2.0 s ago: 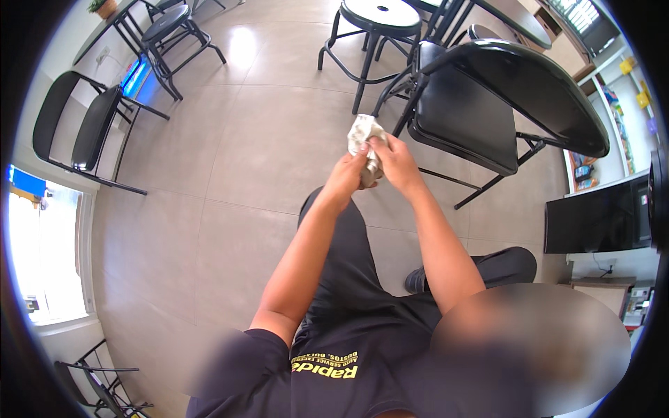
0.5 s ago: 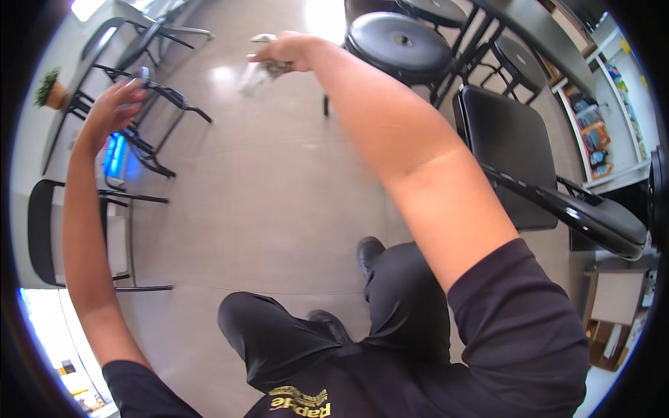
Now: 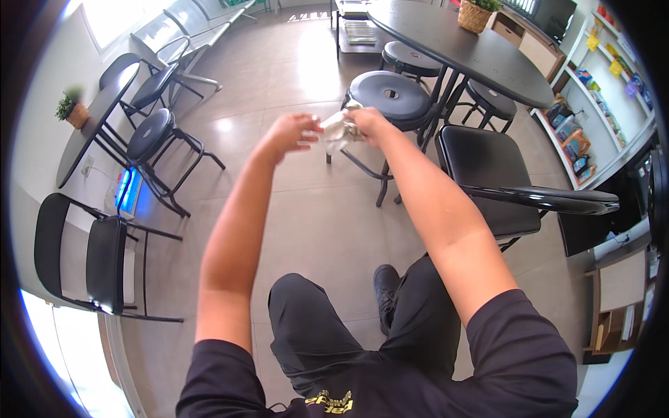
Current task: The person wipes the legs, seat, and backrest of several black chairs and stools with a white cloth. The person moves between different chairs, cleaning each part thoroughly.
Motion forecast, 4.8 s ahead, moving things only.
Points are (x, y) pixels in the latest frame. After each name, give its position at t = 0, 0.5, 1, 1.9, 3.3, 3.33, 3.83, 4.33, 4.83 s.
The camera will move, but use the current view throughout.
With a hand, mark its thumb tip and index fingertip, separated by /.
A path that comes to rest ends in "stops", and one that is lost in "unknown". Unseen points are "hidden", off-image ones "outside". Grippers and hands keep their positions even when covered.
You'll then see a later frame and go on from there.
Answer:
white cleaning cloth: (341, 125) (428, 127) (406, 131) (351, 183) (345, 218) (342, 214) (346, 217) (358, 167) (381, 195)
round black stool: (385, 117) (385, 117) (378, 121) (296, 177) (304, 188) (300, 187) (304, 185) (302, 173) (319, 172)
left hand: (314, 117)/(317, 123) (341, 136)/(344, 140) (351, 113)/(354, 118) (324, 159)/(316, 149) (324, 168)/(314, 155) (323, 167)/(313, 154) (325, 163)/(317, 150) (320, 167)/(314, 154) (354, 208)/(357, 205)
right hand: (342, 112)/(340, 115) (437, 113)/(435, 117) (414, 117)/(407, 120) (350, 189)/(365, 164) (345, 210)/(341, 205) (345, 206)/(341, 200) (350, 217)/(348, 209) (350, 177)/(357, 159) (388, 194)/(386, 190)

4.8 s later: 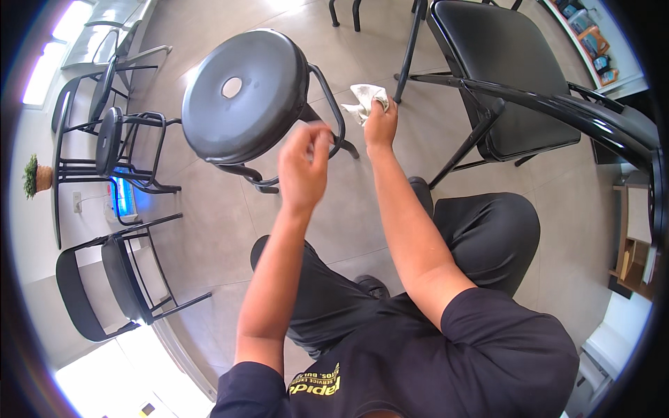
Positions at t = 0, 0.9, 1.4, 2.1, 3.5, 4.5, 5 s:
white cleaning cloth: (367, 101) (287, 171) (256, 184) (279, 179) (297, 174) (309, 170) (279, 186)
round black stool: (259, 107) (273, 116) (299, 101) (275, 117) (285, 109) (285, 105) (298, 93)
left hand: (324, 136)/(328, 130) (272, 181)/(284, 183) (273, 185)/(269, 193) (282, 177)/(273, 177) (302, 177)/(294, 170) (311, 163)/(318, 160) (287, 168)/(287, 182)
right hand: (375, 99)/(372, 94) (292, 188)/(281, 163) (328, 153)/(329, 142) (313, 156)/(314, 158) (325, 154)/(321, 155) (326, 153)/(322, 154) (341, 139)/(339, 142)

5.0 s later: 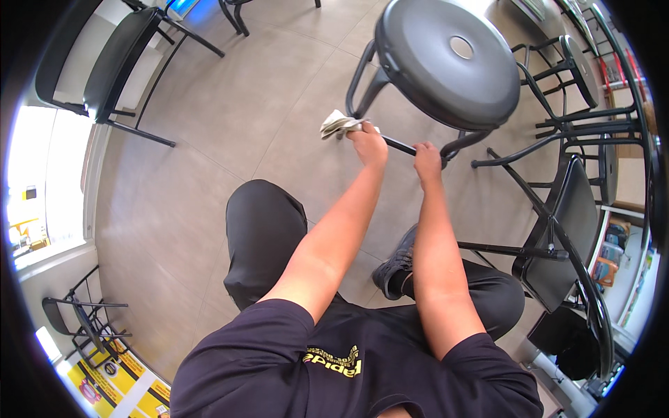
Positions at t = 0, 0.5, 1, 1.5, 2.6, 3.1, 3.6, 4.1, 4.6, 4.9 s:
white cleaning cloth: (341, 124) (326, 127) (357, 111) (373, 80) (357, 93) (407, 157) (421, 136) (435, 115) (398, 135) (376, 135)
round black stool: (431, 84) (440, 95) (446, 95) (454, 96) (452, 104) (453, 104) (454, 68) (449, 41) (460, 46) (472, 52)
left hand: (365, 120)/(349, 129) (346, 139)/(344, 141) (372, 121)/(362, 127) (385, 89)/(381, 99) (369, 92)/(368, 97) (421, 165)/(409, 159) (428, 151)/(423, 145) (446, 122)/(435, 117) (410, 151)/(398, 142) (375, 156)/(368, 144)
right hand: (419, 146)/(413, 146) (403, 134)/(408, 116) (385, 102)/(395, 120) (407, 116)/(419, 131) (456, 139)/(463, 152) (452, 137)/(460, 149) (448, 75)/(453, 88) (449, 48)/(448, 58) (465, 52)/(465, 61) (465, 58)/(462, 68)

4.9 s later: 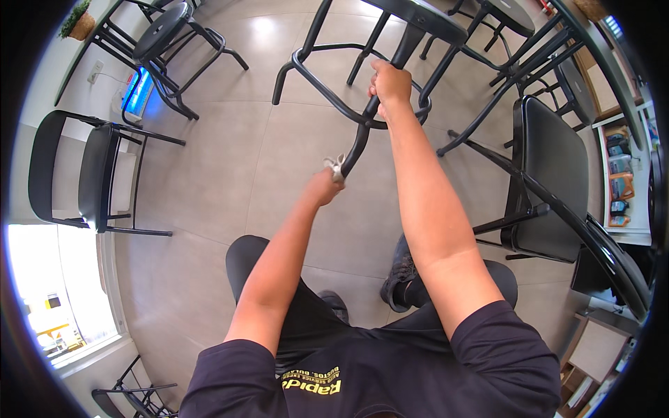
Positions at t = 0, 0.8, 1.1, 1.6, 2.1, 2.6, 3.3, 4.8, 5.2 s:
white cleaning cloth: (336, 167) (406, 98) (401, 108) (396, 117) (396, 128) (391, 127) (374, 144) (306, 163) (307, 174)
round black stool: (376, 54) (379, 66) (370, 72) (370, 74) (369, 85) (371, 83) (371, 82) (343, 112) (346, 131)
left hand: (340, 187)/(332, 178) (421, 71)/(404, 73) (414, 88)/(400, 88) (402, 90)/(404, 85) (406, 116)/(400, 112) (400, 132)/(393, 125) (380, 155)/(371, 143) (306, 167)/(299, 165) (316, 177)/(309, 180)
right hand: (373, 63)/(373, 74) (364, 93)/(374, 81) (389, 128)/(391, 111) (435, 68)/(407, 62) (419, 93)/(399, 83) (411, 111)/(403, 109) (392, 148)/(392, 148) (294, 101)/(299, 103) (314, 121)/(326, 135)

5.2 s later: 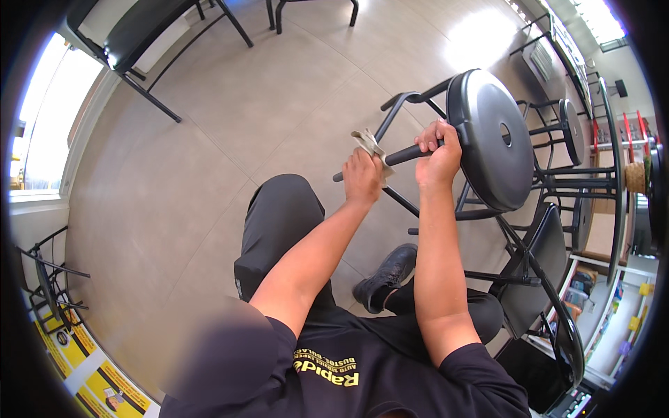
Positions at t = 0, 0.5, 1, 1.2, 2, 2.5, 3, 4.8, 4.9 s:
white cleaning cloth: (372, 150) (392, 128) (408, 128) (406, 157) (403, 127) (409, 196) (375, 198) (498, 183) (497, 182)
round black stool: (460, 148) (456, 143) (473, 156) (473, 157) (485, 157) (481, 150) (480, 156) (497, 160) (498, 160)
left hand: (379, 158)/(369, 156) (384, 111)/(396, 121) (411, 115)/(408, 120) (411, 153)/(407, 154) (404, 98)/(404, 114) (413, 212)/(407, 202) (374, 215)/(376, 199) (488, 198)/(494, 187) (487, 196)/(494, 185)
right hand: (441, 123)/(442, 138) (481, 168)/(478, 182) (512, 178)/(502, 197) (511, 181)/(502, 200) (514, 173)/(505, 189) (527, 173)/(518, 191) (525, 172)/(516, 189) (499, 186)/(500, 171) (495, 185)/(499, 170)

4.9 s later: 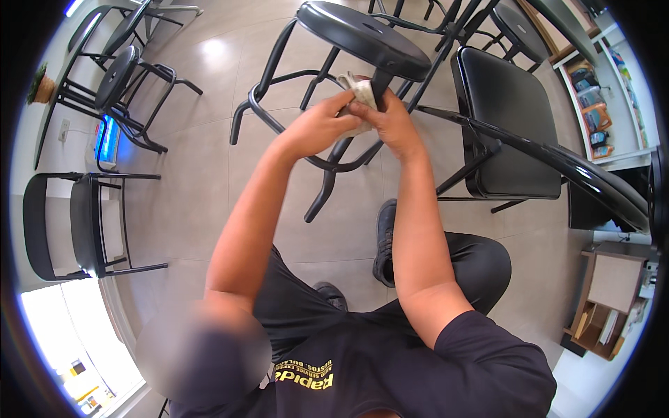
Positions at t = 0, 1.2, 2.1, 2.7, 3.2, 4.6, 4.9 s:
white cleaning cloth: (358, 97) (377, 99) (368, 114) (381, 86) (385, 82) (351, 135) (223, 158)
round black stool: (337, 82) (327, 85) (341, 77) (339, 77) (332, 78) (319, 98) (322, 102)
left hand: (355, 120)/(362, 100) (342, 159)/(321, 166) (332, 148)/(334, 143) (338, 158)/(343, 139) (346, 135)/(343, 118) (354, 141)/(350, 125) (228, 153)/(232, 145)
right hand: (352, 104)/(355, 83) (359, 107)/(369, 105) (360, 121)/(363, 114) (379, 98)/(395, 77) (370, 88)/(391, 84) (404, 62)/(378, 65) (405, 60)/(381, 77)

